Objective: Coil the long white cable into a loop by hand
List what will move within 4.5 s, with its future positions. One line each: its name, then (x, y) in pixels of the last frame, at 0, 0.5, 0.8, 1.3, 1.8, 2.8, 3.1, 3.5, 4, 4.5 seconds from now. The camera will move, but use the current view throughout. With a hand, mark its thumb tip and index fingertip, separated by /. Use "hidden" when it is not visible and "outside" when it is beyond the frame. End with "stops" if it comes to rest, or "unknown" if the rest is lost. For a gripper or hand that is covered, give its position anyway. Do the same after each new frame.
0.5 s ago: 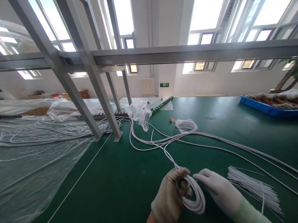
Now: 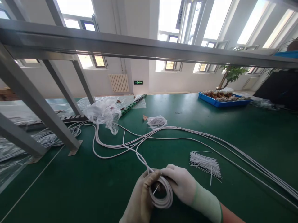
white cable: (162, 193) (162, 188) (163, 190) (167, 192) (167, 193) (167, 198) (167, 196) (161, 188) (167, 195) (163, 187)
white twist tie: (156, 188) (163, 192) (167, 177) (165, 174) (169, 172) (168, 183) (171, 183) (168, 181) (172, 188) (167, 185)
left hand: (162, 191)/(157, 173) (161, 188)/(159, 172) (164, 182)/(159, 171) (164, 170)/(163, 171) (169, 177)/(164, 174) (169, 179)/(169, 178) (158, 167)/(161, 171) (158, 164)/(157, 174) (167, 167)/(163, 176) (164, 169)/(163, 180)
right hand: (164, 179)/(158, 178) (160, 199)/(159, 164) (165, 181)/(162, 164) (167, 172)/(163, 168) (179, 158)/(172, 158) (171, 175)/(173, 177) (174, 184)/(176, 191) (169, 169)/(170, 181) (173, 186)/(170, 186) (168, 185)/(173, 191)

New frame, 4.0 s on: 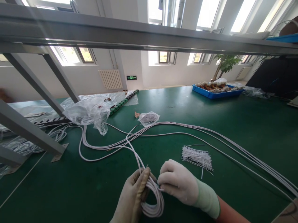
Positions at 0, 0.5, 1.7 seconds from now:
white cable: (153, 198) (151, 188) (149, 193)
white twist tie: (160, 188) (157, 184) (156, 183)
left hand: (154, 168)/(150, 177) (152, 169)/(152, 180) (147, 164)/(149, 177)
right hand: (159, 187)/(159, 186) (158, 184)/(162, 190) (160, 173)/(158, 178)

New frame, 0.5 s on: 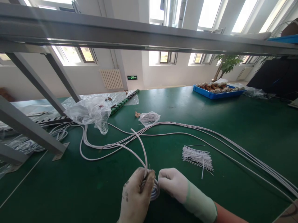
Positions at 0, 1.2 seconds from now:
left hand: (153, 168)/(153, 179) (148, 163)/(149, 176)
right hand: (159, 183)/(163, 190) (160, 173)/(158, 177)

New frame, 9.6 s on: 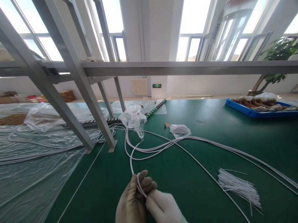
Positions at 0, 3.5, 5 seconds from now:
white cable: (141, 186) (136, 212) (124, 200)
left hand: (137, 180)/(141, 175) (140, 198)/(140, 203) (112, 190)/(119, 187)
right hand: (145, 200)/(146, 212) (148, 177)/(156, 183) (150, 203)/(153, 215)

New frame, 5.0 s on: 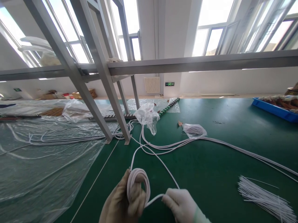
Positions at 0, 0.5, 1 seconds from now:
white cable: (139, 187) (153, 185) (148, 200)
left hand: (130, 176)/(136, 174) (151, 176)/(155, 177) (139, 183)/(143, 185)
right hand: (162, 195)/(164, 206) (153, 201)/(155, 208) (166, 168)/(171, 175)

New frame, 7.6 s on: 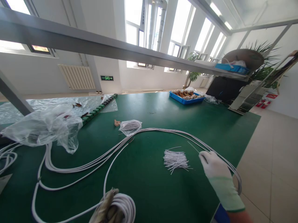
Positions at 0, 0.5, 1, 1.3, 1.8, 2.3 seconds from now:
white cable: hidden (124, 220) (131, 221) (131, 219) (131, 213) (134, 218)
white twist tie: (194, 148) (141, 195) (118, 215) (121, 219) (132, 222) (127, 198)
right hand: (201, 157)/(199, 158) (151, 190)/(148, 194) (135, 202)/(128, 209) (137, 195)/(132, 200) (124, 221)/(127, 185) (130, 196)/(124, 192)

